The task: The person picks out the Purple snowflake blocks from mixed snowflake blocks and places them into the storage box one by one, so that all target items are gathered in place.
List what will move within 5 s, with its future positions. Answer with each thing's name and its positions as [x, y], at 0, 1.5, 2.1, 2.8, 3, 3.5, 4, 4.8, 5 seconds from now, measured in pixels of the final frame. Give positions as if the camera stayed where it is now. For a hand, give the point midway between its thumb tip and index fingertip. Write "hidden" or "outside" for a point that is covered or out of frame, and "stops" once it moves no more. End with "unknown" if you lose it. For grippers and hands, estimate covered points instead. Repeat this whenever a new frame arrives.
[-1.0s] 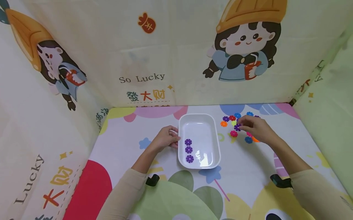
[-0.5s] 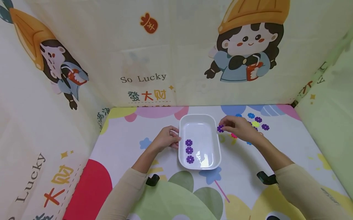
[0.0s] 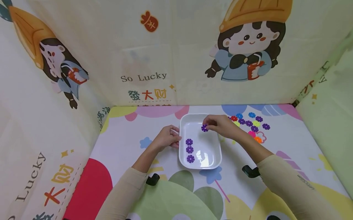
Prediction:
purple snowflake block: [205, 128] [189, 134] stops
right hand: [205, 128] [189, 133] [189, 133] [188, 134] [189, 133] [191, 131] [201, 129] [237, 124] [245, 125]

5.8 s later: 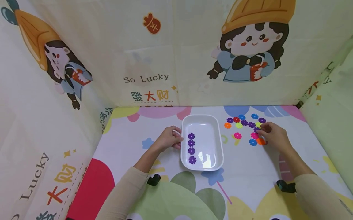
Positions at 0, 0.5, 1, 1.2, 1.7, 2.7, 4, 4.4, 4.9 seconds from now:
purple snowflake block: [257, 130] [257, 130] [257, 129] [256, 129] [256, 129] [258, 128] [218, 121] [207, 122] [197, 126]
right hand: [261, 130] [260, 130] [259, 131] [259, 131] [260, 131] [261, 128] [219, 120] [207, 122] [198, 125]

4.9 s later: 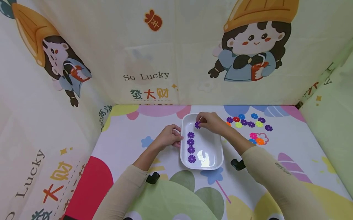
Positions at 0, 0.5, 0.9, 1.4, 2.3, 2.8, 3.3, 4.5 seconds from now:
right hand: [198, 124] [195, 126] [194, 126] [193, 127] [192, 127] [195, 126] [207, 123] [260, 123]

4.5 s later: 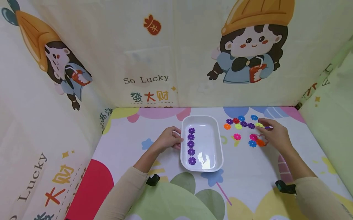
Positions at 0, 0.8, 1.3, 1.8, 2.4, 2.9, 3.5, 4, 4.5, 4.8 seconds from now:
purple snowflake block: [269, 128] [268, 128] [269, 128] [271, 128] [265, 128] [253, 126] [233, 129] [218, 135] [205, 147] [202, 152]
right hand: [260, 124] [271, 128] [271, 129] [273, 129] [268, 128] [254, 125] [233, 129] [217, 137] [204, 149] [200, 154]

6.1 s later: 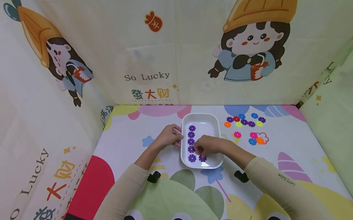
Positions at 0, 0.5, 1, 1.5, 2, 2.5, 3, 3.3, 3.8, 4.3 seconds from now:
right hand: [199, 159] [199, 159] [202, 155] [211, 142] [226, 127] [231, 120] stops

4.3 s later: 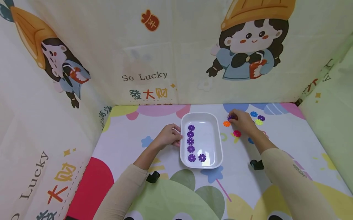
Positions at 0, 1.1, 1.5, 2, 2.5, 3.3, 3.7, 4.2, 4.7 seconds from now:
purple snowflake block: [231, 117] [224, 121] [215, 126] [204, 134] [201, 143] [201, 149] stops
right hand: [230, 119] [224, 121] [214, 126] [203, 135] [199, 144] [199, 151] stops

